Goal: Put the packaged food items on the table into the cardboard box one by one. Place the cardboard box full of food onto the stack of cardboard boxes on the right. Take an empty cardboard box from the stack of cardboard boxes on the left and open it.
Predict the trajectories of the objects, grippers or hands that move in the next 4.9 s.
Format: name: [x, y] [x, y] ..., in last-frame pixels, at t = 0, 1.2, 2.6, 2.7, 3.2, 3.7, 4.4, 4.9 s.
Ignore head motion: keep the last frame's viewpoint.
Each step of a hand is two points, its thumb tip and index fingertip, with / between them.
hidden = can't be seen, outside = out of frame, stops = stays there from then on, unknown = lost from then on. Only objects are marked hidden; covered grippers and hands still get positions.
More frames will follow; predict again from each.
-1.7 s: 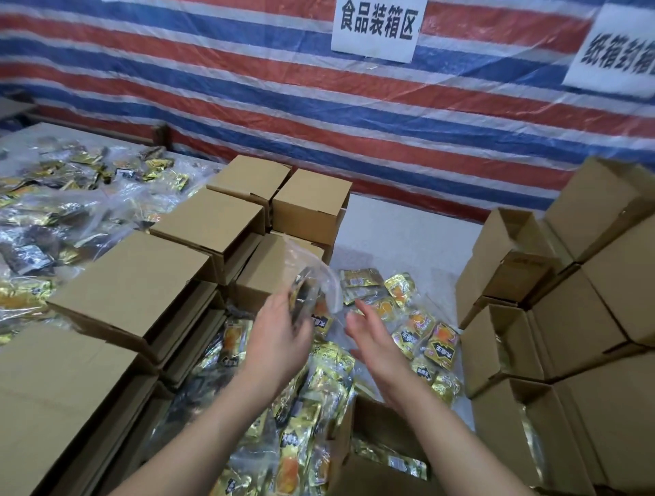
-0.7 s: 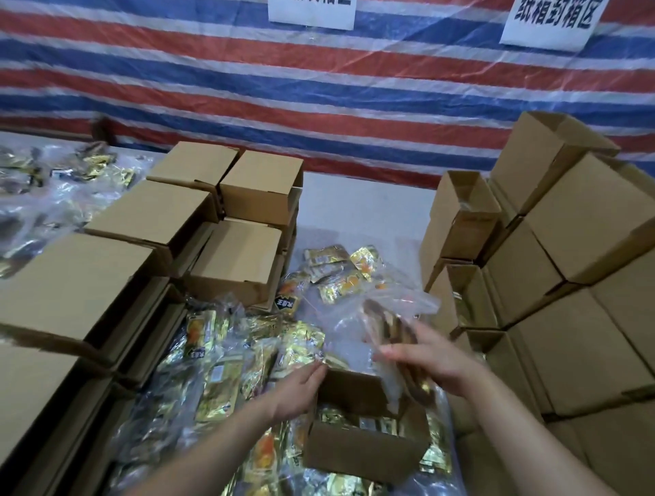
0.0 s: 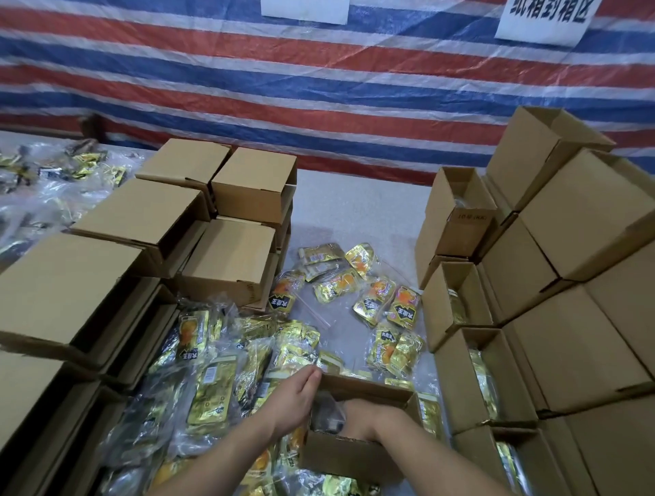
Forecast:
open brown cardboard box: [360, 430] [362, 430] [481, 268] [486, 261] [487, 268] stops
clear bag of gold snack packets: [330, 414] [339, 423] [484, 258] [490, 251] [489, 258] stops
left hand: [320, 370]/[325, 383] [320, 373]/[326, 386] [471, 263]/[468, 274] [477, 257]/[476, 269] [483, 260]/[469, 264] [496, 251]/[465, 256] [327, 272]/[335, 282] [226, 296]/[233, 310]
right hand: [326, 444]/[326, 431] [352, 401]/[363, 424] [522, 267]/[517, 263] [524, 262]/[523, 254] [523, 266]/[528, 254] [513, 262]/[529, 252] [364, 267]/[360, 272] [310, 304]/[307, 308]

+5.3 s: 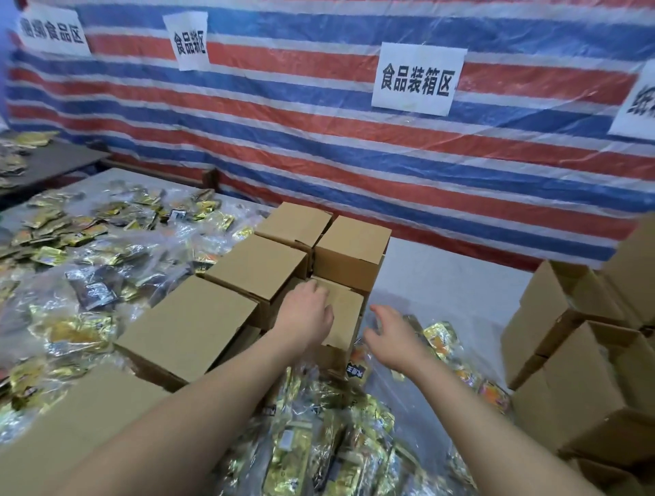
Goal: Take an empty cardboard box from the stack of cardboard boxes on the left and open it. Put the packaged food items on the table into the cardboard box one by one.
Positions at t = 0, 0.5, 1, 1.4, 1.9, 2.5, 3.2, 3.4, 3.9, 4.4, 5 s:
open brown cardboard box: [352, 252] [351, 248] [393, 246] [452, 332] outside outside outside outside outside outside outside
clear bag of gold snack packets: hidden hidden hidden hidden outside outside outside outside outside outside [537, 416]
left hand: [332, 301]/[326, 288] [389, 269]/[368, 242] [391, 237]/[391, 233] [423, 288]/[437, 289] [417, 488]/[428, 487] [435, 466]/[423, 444] outside outside outside outside [518, 354]/[505, 343]
right hand: [364, 324]/[367, 304] [414, 293]/[420, 265] [425, 257]/[436, 229] [470, 303]/[475, 304] outside outside [478, 490]/[478, 464] [475, 490]/[473, 461] [482, 492]/[478, 464] [488, 440]/[483, 429] [526, 366]/[475, 355]

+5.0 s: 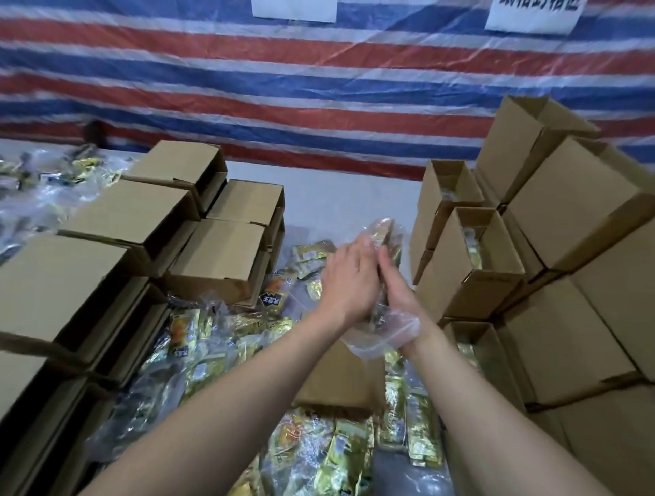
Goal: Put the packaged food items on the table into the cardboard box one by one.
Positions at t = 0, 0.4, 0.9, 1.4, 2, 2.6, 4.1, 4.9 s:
open brown cardboard box: [340, 376] [348, 347] [352, 344] [354, 345] [355, 352] [362, 344] [347, 309] [321, 315]
clear bag of gold snack packets: [383, 286] [401, 281] [402, 262] [378, 250] [334, 344] [339, 348] [337, 317] [337, 317]
left hand: [368, 238]/[371, 235] [341, 305]/[332, 284] [348, 325]/[340, 297] [342, 340]/[342, 338] [315, 342]/[320, 309] [323, 333]/[323, 312] [305, 302]/[305, 306] [220, 380]/[187, 360]
right hand: [376, 247]/[341, 250] [402, 246]/[379, 267] [395, 243]/[382, 251] [360, 259]/[374, 238] [335, 361]/[334, 346] [335, 355]/[350, 373] [344, 314]/[348, 322] [292, 334]/[292, 315]

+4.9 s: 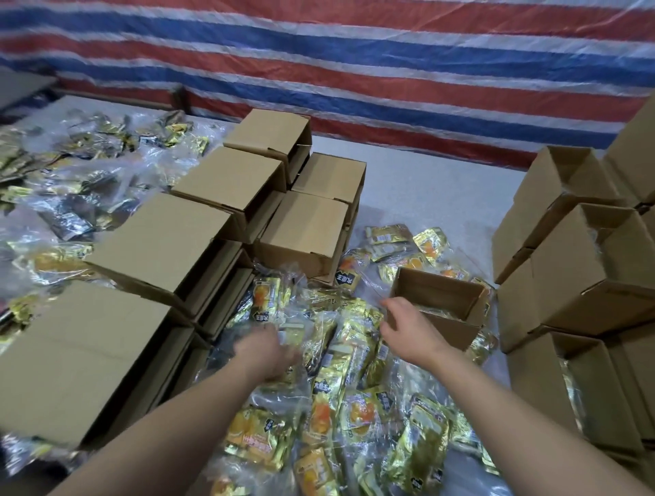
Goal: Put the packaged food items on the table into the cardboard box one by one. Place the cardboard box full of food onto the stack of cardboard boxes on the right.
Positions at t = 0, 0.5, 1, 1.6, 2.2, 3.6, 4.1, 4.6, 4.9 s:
open brown cardboard box: [438, 307] [438, 307] [438, 307] [438, 307] [437, 314] [439, 308] [437, 312] [440, 317] [453, 309]
clear bag of gold snack packets: [285, 353] [291, 347] [337, 312] [455, 277] [439, 255] [424, 299] [426, 295] [445, 304] [474, 299]
left hand: [300, 349]/[268, 325] [297, 372]/[277, 324] [352, 309]/[333, 279] [416, 269]/[413, 257] [396, 290]/[399, 288] [395, 292]/[404, 287] [399, 302]/[400, 292] [401, 308]/[404, 299] [436, 272]/[395, 269]
right hand: [379, 318]/[377, 299] [367, 335]/[365, 318] [351, 283]/[326, 298] [457, 247]/[421, 264] [427, 286]/[422, 253] [431, 314]/[434, 324] [416, 304]/[416, 318] [469, 300]/[462, 299] [488, 310]/[484, 299]

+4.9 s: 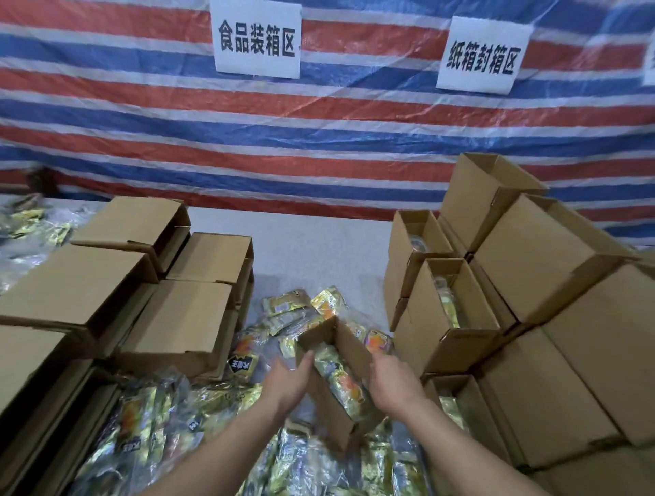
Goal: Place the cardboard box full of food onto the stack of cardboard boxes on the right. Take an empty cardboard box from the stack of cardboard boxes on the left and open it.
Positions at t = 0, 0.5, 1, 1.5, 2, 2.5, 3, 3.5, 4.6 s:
open brown cardboard box: [341, 381] [404, 418] [492, 409] [491, 404] [487, 401] [505, 397] stops
open brown cardboard box: [26, 378] [26, 378] [26, 378] [26, 378] [26, 378] [26, 378] [26, 378] outside [231, 441]
clear bag of gold snack packets: [341, 380] [414, 419] [519, 419] [518, 410] [516, 409] hidden hidden hidden hidden
left hand: [315, 349]/[281, 350] [395, 394]/[383, 388] [484, 398]/[464, 393] [493, 388]/[458, 383] [492, 388]/[455, 376] [393, 337]/[395, 356] [216, 359]/[224, 376] [19, 442]/outside [228, 414]/[235, 383]
right hand: [372, 374]/[368, 363] [448, 405]/[442, 405] [554, 414]/[555, 429] [549, 401]/[540, 388] [542, 396]/[541, 379] [426, 350]/[424, 339] [274, 361]/[272, 352] [66, 428]/[72, 385] [284, 386]/[266, 387]

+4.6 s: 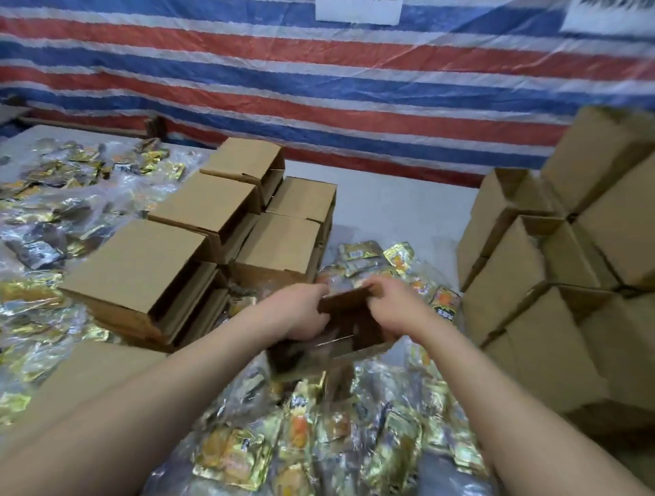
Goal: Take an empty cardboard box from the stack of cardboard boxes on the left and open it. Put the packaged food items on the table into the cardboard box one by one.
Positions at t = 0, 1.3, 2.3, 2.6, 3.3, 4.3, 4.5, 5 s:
open brown cardboard box: [330, 332] [405, 333] [420, 331] [419, 331] [443, 338] [422, 306] [412, 318] [407, 319]
clear bag of gold snack packets: [392, 448] [392, 448] [401, 450] [398, 449] [419, 308] [462, 228] [411, 250] [412, 327]
left hand: [329, 310]/[332, 292] [380, 302]/[381, 299] [413, 446]/[380, 384] [404, 436]/[394, 406] [419, 292]/[411, 282] [401, 243]/[393, 247] [377, 294]/[374, 299] [367, 311]/[369, 315]
right hand: [374, 300]/[359, 298] [435, 328]/[443, 320] [442, 337]/[455, 307] [440, 338]/[446, 305] [436, 320]/[434, 299] [432, 234]/[456, 220] [398, 280]/[412, 246] [390, 330]/[400, 309]

